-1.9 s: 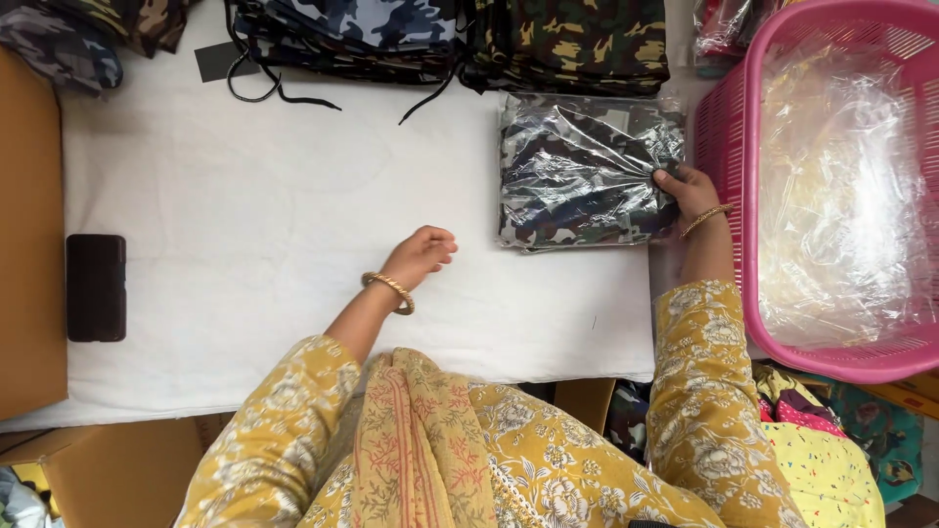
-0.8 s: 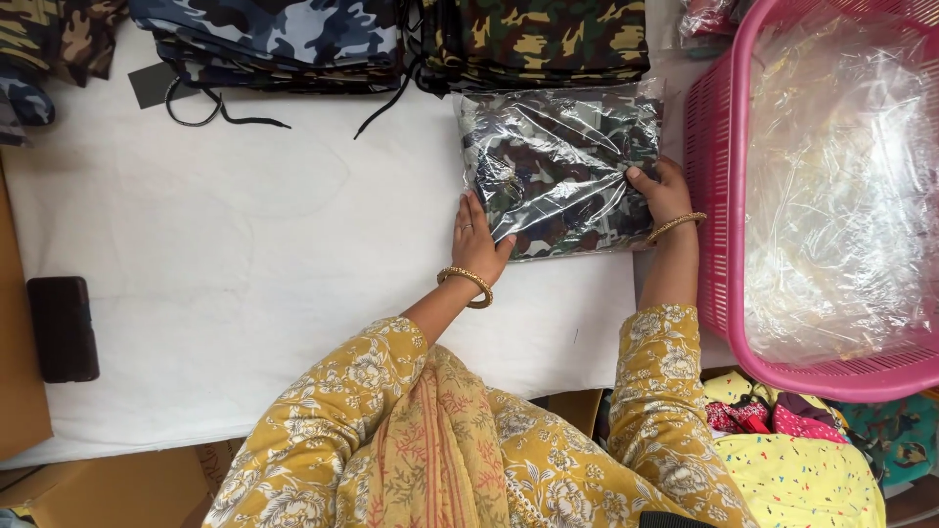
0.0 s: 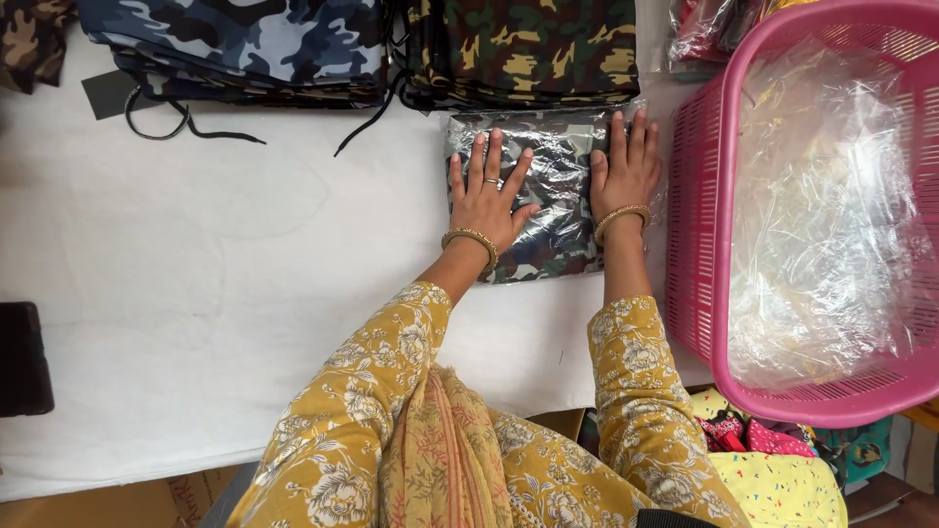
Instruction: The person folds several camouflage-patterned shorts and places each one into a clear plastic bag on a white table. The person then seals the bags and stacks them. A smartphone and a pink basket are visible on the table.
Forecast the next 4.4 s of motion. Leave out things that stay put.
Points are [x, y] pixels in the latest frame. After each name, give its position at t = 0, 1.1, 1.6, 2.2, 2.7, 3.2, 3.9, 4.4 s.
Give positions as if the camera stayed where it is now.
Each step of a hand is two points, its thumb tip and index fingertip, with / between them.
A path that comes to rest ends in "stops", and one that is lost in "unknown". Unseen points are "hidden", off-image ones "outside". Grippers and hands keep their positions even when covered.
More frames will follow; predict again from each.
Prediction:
bagged grey-green camouflage shorts: [549, 191] [562, 241] stops
clear plastic bag: hidden hidden [880, 343] [228, 476] [123, 452] [205, 395] [122, 493] [147, 426]
left hand: [537, 206]/[530, 148] [410, 314]/[404, 284] [315, 358]/[315, 329] [259, 337]/[253, 308] [299, 348]/[272, 304] [237, 276]/[240, 268] [258, 352]/[264, 352] [225, 279]/[209, 247]
right hand: [603, 150]/[624, 111] [764, 216]/[788, 189] [829, 352]/[840, 352] [385, 359]/[347, 338] [343, 329]/[315, 296] [386, 320]/[402, 315] [282, 201]/[280, 196] [398, 269]/[407, 257]

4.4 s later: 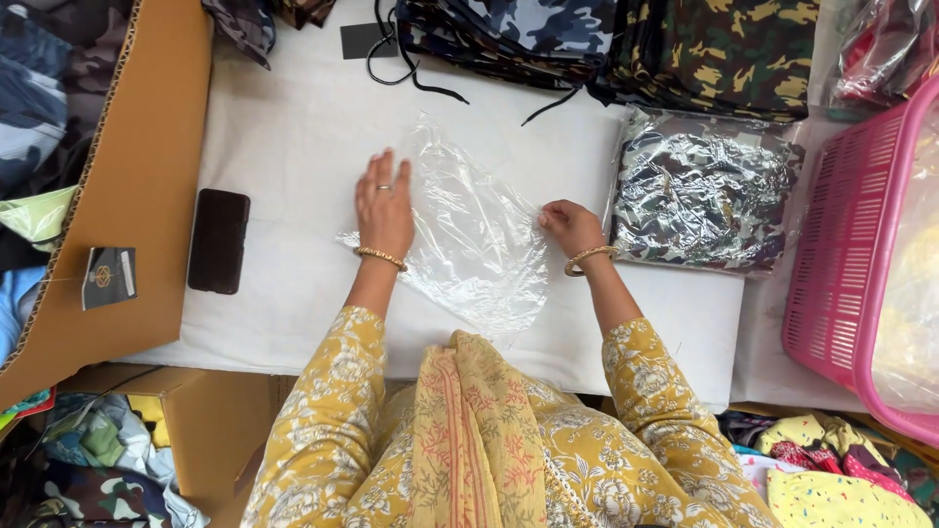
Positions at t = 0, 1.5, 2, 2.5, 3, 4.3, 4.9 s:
clear plastic bag: [462, 235] [474, 229] [448, 187] stops
blue camouflage shorts: [509, 23] outside [538, 165] [498, 267] [449, 210] [510, 257] [411, 255]
left hand: [404, 193]/[404, 162] [484, 267]/[492, 220] [419, 221]/[455, 209] [463, 297]/[449, 254] [403, 185]/[389, 151] [409, 249]/[406, 227] [347, 260]/[332, 251]
right hand: [541, 217]/[547, 210] [590, 26]/[620, 24] [502, 247]/[502, 238] [530, 212]/[539, 174] [555, 288]/[558, 291] [581, 269]/[591, 255] [551, 249]/[567, 234]

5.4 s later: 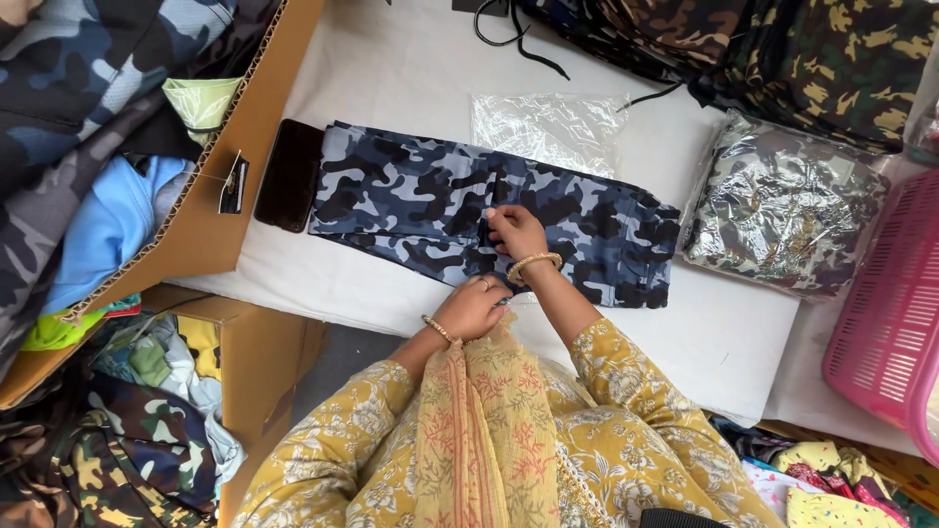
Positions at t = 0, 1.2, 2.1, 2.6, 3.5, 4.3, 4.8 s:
clear plastic bag: [546, 136] [546, 136] [546, 136] [599, 139] [538, 165] [551, 157] [592, 157]
blue camouflage shorts: [491, 214] [523, 219] [589, 246] [578, 223] [548, 215] [578, 309] [579, 295]
left hand: [506, 310]/[508, 295] [362, 209]/[353, 205] [537, 244]/[530, 209] [516, 176]/[507, 145] [582, 322]/[578, 290] [507, 232]/[534, 223] [557, 226]/[609, 214]
right hand: [490, 210]/[492, 213] [550, 237]/[566, 209] [661, 248]/[670, 242] [641, 283]/[658, 279] [549, 265]/[561, 222] [610, 343]/[600, 323] [602, 329]/[597, 308]

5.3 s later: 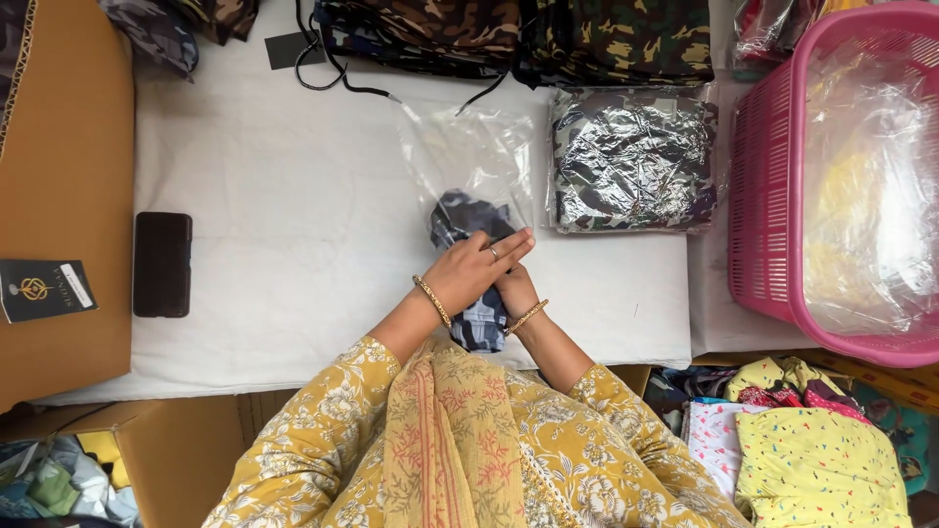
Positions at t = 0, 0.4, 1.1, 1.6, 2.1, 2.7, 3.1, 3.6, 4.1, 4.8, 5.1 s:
clear plastic bag: [469, 176] [533, 142] [464, 207] [500, 184] [456, 187] [454, 197] [454, 203] [460, 218] [457, 223] [436, 175] [443, 198]
blue camouflage shorts: [474, 257] [516, 212] [472, 250] [501, 204] [461, 187] [459, 200] [459, 208] [466, 225] [457, 213] [438, 174] [444, 197]
left hand: [487, 263]/[531, 236] [458, 243]/[436, 210] [457, 319]/[460, 303] [460, 275]/[474, 246] [471, 278]/[484, 244] [455, 287]/[419, 260] [435, 288]/[441, 281] [464, 296]/[457, 281] [462, 288]/[464, 274] [486, 260]/[457, 208] [516, 285]/[517, 237]
right hand: [482, 265]/[475, 262] [507, 244]/[505, 230] [470, 267]/[494, 267] [492, 239]/[501, 221] [465, 220]/[477, 196] [454, 276]/[452, 237] [469, 309]/[455, 265] [487, 298]/[480, 275] [470, 287]/[471, 248] [469, 245]/[465, 225] [501, 262]/[493, 249]

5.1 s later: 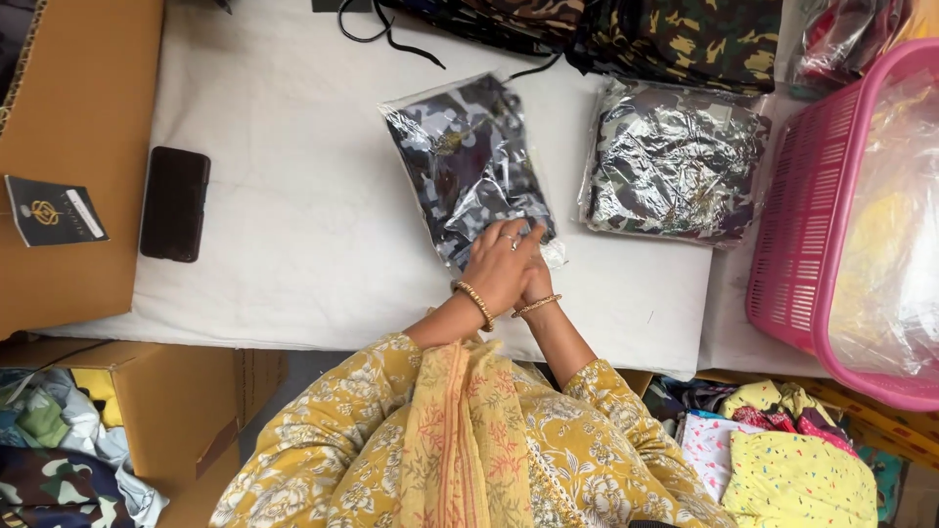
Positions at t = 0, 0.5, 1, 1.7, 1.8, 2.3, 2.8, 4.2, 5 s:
clear plastic bag: [469, 173] [459, 174] [459, 176] [449, 161] [447, 163] [452, 167] [456, 162] [467, 189] [466, 184]
blue camouflage shorts: [469, 172] [459, 171] [456, 176] [446, 161] [444, 163] [452, 163] [457, 152] [467, 188] [466, 184]
left hand: [532, 273]/[540, 224] [487, 257]/[496, 240] [495, 261]/[510, 240] [499, 256]/[517, 235] [498, 255]/[517, 234] [459, 251]/[451, 233] [410, 198]/[380, 161] [401, 275]/[401, 273] [413, 233]/[407, 216]
right hand: [517, 248]/[509, 232] [508, 273]/[503, 258] [466, 138]/[464, 106] [448, 131]/[451, 91] [446, 129]/[457, 86] [465, 227]/[461, 187] [478, 263]/[483, 235] [510, 298]/[511, 292] [510, 235]/[518, 242]

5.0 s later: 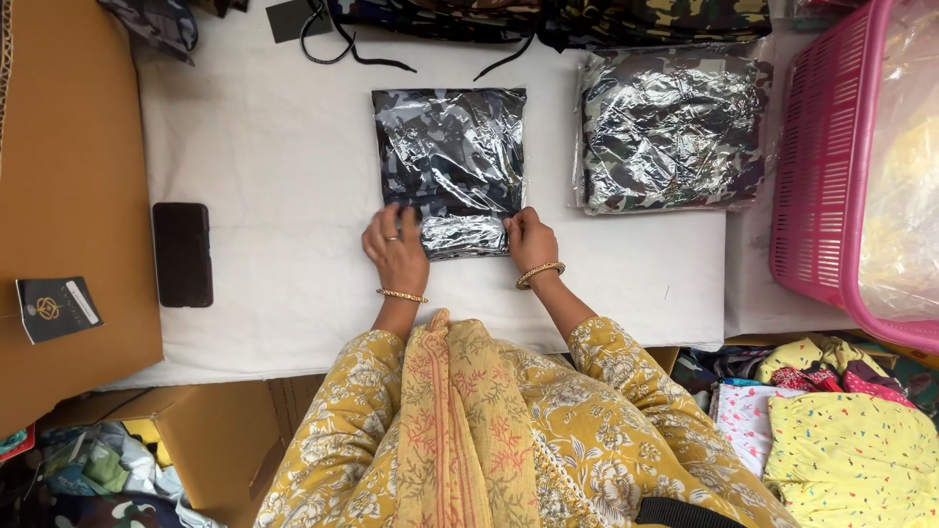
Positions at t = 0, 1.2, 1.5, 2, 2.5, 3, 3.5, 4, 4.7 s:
clear plastic bag: [450, 172] [450, 174] [444, 165] [680, 106] [676, 131] [668, 134] [667, 142] stops
blue camouflage shorts: [450, 172] [450, 174] [444, 165] [678, 110] [676, 131] [668, 134] [667, 142] stops
clear plastic bag: hidden hidden hidden hidden hidden hidden hidden outside [882, 163]
left hand: [407, 229]/[398, 213] [427, 234]/[403, 199] [417, 216]/[410, 215] [588, 181]/[597, 160] [621, 199]/[637, 151] [623, 199]/[636, 155] [475, 238]/[473, 198] [439, 280]/[442, 246] [451, 234]/[446, 209]
right hand: [508, 216]/[518, 222] [478, 227]/[480, 187] [462, 262]/[463, 229] [799, 128]/[794, 109] [767, 135]/[773, 125] [732, 117]/[784, 86] [811, 115]/[859, 86] [846, 247]/[851, 244] [742, 187]/[741, 165]

